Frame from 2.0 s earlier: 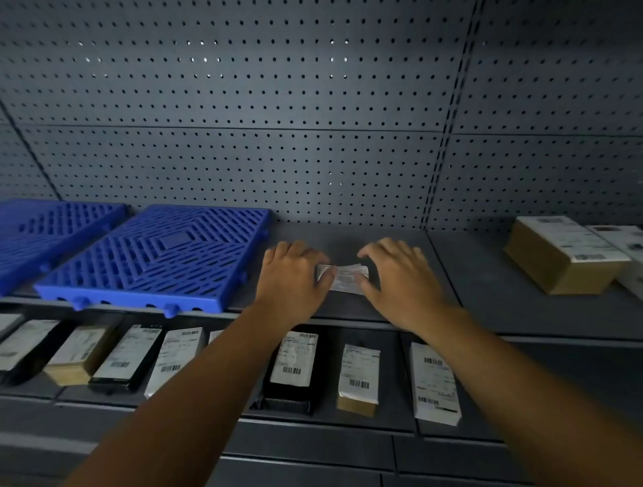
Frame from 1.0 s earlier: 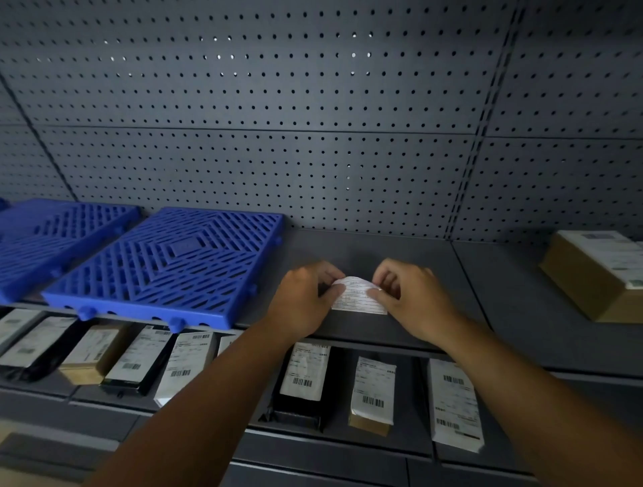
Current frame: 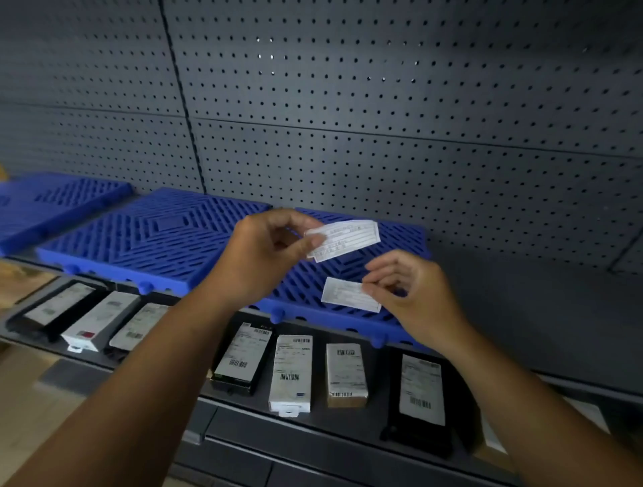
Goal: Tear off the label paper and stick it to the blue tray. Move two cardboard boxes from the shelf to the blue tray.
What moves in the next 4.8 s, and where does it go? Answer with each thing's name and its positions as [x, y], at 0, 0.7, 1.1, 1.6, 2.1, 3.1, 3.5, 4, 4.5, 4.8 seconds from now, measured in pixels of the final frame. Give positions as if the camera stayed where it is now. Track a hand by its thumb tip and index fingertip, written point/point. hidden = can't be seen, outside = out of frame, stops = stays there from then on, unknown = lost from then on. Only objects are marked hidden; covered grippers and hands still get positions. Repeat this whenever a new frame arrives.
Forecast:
white paper label: [351, 294] [338, 300] [338, 300] [338, 300] [338, 300] [338, 300] [338, 300] [338, 300] [338, 300] hidden
white paper label: [344, 238] [275, 251] [153, 225] [106, 254] [88, 252] [88, 252] [88, 252] hidden hidden hidden
white paper label: [340, 243] [267, 250] [106, 217] [41, 208] [10, 206] outside hidden hidden hidden hidden
left hand: [318, 239]/[317, 232] [247, 248]/[247, 246] [83, 216]/[86, 214] [20, 205]/[29, 201] outside/[7, 204] outside outside [70, 226]/[94, 218] [479, 446]/[503, 430] outside
right hand: [364, 288]/[369, 272] [295, 246]/[301, 239] [177, 223]/[181, 225] [141, 252]/[139, 254] [17, 205]/[27, 201] outside outside [97, 247]/[129, 230] outside outside

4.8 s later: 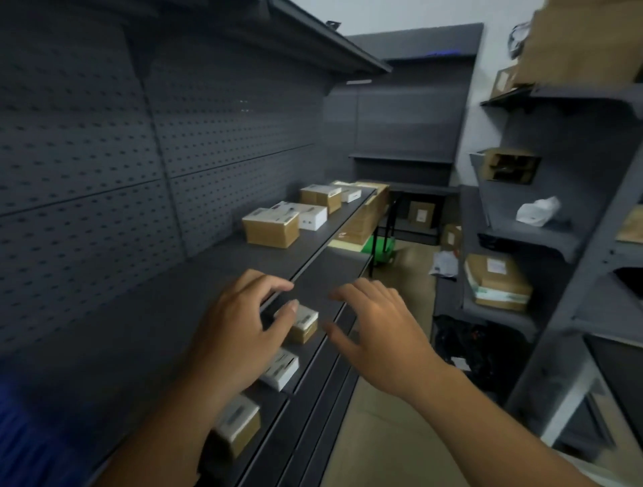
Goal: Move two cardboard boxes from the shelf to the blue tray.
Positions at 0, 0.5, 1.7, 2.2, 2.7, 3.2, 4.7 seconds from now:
brown cardboard box with shipping label: [271, 227] [271, 227] [269, 226] [264, 231] [263, 228] [271, 218] outside
brown cardboard box with shipping label: [320, 198] [320, 198] [324, 194] [325, 193] [325, 193] [327, 183] [306, 345]
left hand: [294, 298]/[295, 287] [341, 221]/[337, 218] [316, 204]/[274, 209] [309, 216]/[273, 213] [307, 214]/[274, 210] [317, 205]/[283, 198] [444, 365]/[583, 463]
right hand: [324, 320]/[329, 294] [377, 238]/[376, 228] [327, 198]/[330, 181] [327, 199]/[331, 181] [328, 199]/[330, 181] [331, 189]/[333, 172] [374, 341]/[296, 291]

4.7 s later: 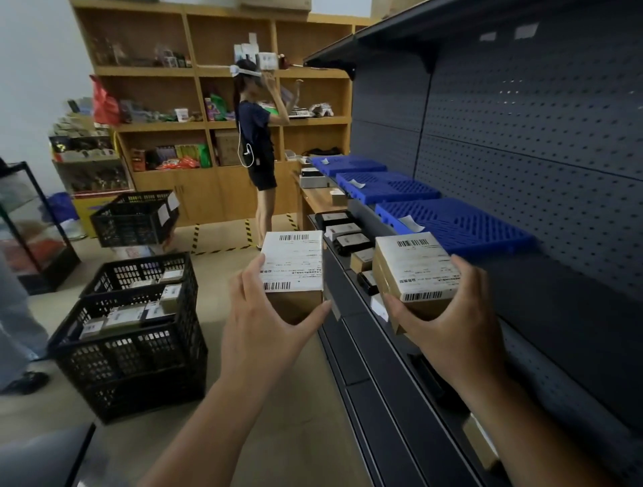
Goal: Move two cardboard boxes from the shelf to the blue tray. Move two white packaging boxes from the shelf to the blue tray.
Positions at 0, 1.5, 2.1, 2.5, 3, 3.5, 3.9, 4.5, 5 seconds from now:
brown cardboard box with shipping label: [293, 271] [263, 166] [264, 149] [278, 141] [317, 137] [335, 141] stops
brown cardboard box with shipping label: [414, 274] [303, 167] [294, 147] [302, 139] [336, 137] [340, 140] [340, 145] stops
left hand: [332, 306]/[265, 252] [278, 173]/[251, 157] [275, 155]/[255, 142] [283, 144]/[270, 134] [316, 141]/[312, 130] [328, 145]/[332, 134] [329, 148]/[334, 138] [327, 138]/[332, 133] [332, 134]/[343, 134]
right hand: [386, 301]/[448, 253] [291, 175]/[314, 161] [285, 154]/[304, 142] [293, 145]/[311, 134] [327, 140]/[347, 133] [332, 141]/[348, 136] [331, 146]/[349, 142] [329, 141]/[352, 138] [340, 150]/[353, 148]

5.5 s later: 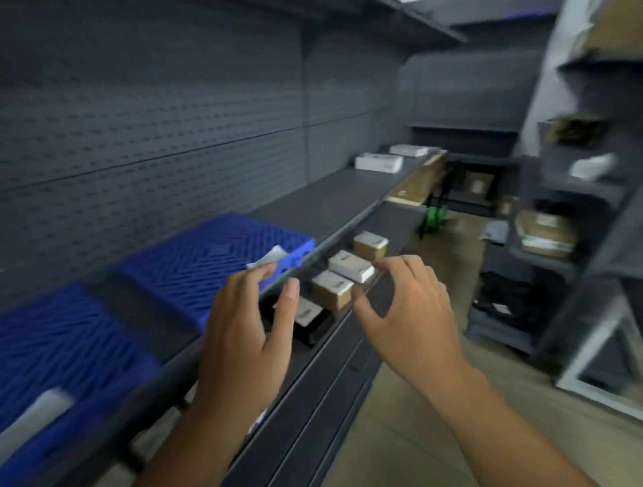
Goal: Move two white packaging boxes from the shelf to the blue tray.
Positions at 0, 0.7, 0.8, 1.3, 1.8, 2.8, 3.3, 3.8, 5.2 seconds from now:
white box with red corner mark: [379, 163] [379, 163] [379, 163] [379, 163] [379, 163] [379, 163] [387, 153] [408, 168] [444, 374]
flat white box with shipping label: [408, 151] [408, 151] [408, 151] [408, 151] [408, 151] [407, 153] [402, 146] [387, 156] [279, 327]
left hand: [289, 288]/[278, 270] [444, 176]/[434, 174] [452, 169]/[441, 168] [461, 152]/[452, 148] [413, 145]/[402, 141] [406, 161]/[382, 158] [412, 150]/[392, 147] [429, 161]/[423, 164] [432, 304]/[504, 398]
right hand: [357, 289]/[373, 266] [470, 189]/[482, 178] [477, 184]/[488, 175] [471, 171]/[477, 163] [429, 157]/[431, 150] [413, 158]/[421, 148] [416, 147]/[412, 136] [419, 153]/[395, 141] [363, 304]/[288, 268]

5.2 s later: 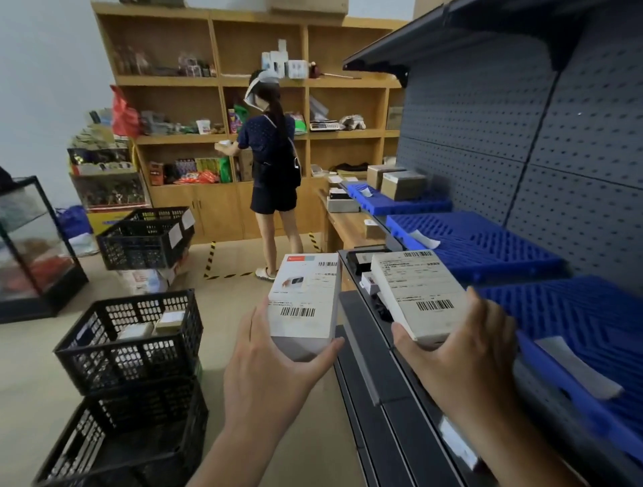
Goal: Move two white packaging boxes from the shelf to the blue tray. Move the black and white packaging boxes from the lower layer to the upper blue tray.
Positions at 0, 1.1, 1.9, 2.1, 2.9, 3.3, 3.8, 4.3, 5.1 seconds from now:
white box with red corner mark: [304, 302] [400, 199] [450, 219] [452, 223] [452, 227] [468, 223] stops
flat white box with shipping label: [420, 295] [440, 202] [483, 227] [487, 232] [483, 239] stops
left hand: [345, 343]/[270, 289] [393, 201]/[379, 178] [421, 211]/[421, 188] [424, 215]/[424, 191] [424, 213]/[427, 193] [391, 189]/[397, 184] [328, 191]/[333, 188] [330, 211]/[335, 206] [356, 261]/[361, 245]
right hand: [397, 330]/[472, 297] [409, 200]/[463, 197] [444, 217]/[499, 222] [447, 221]/[502, 227] [449, 212]/[508, 235] [412, 189]/[450, 187] [331, 195]/[352, 193] [333, 219]/[351, 224] [361, 262]/[384, 279]

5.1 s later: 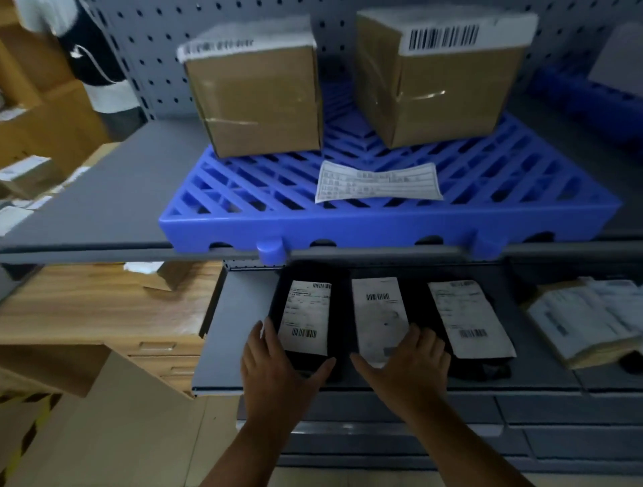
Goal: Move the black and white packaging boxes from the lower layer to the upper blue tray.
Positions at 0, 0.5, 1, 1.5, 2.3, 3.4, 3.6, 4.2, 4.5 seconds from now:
black package with white label: [305, 319] [299, 326] [331, 417] outside hidden outside outside outside outside
white box with hang tab: [380, 319] [386, 325] [519, 408] outside hidden outside outside outside outside
left hand: [336, 364]/[267, 322] [325, 375]/[264, 331] outside/[301, 444] outside unknown
right hand: [352, 352]/[416, 324] [362, 366]/[420, 342] outside outside unknown

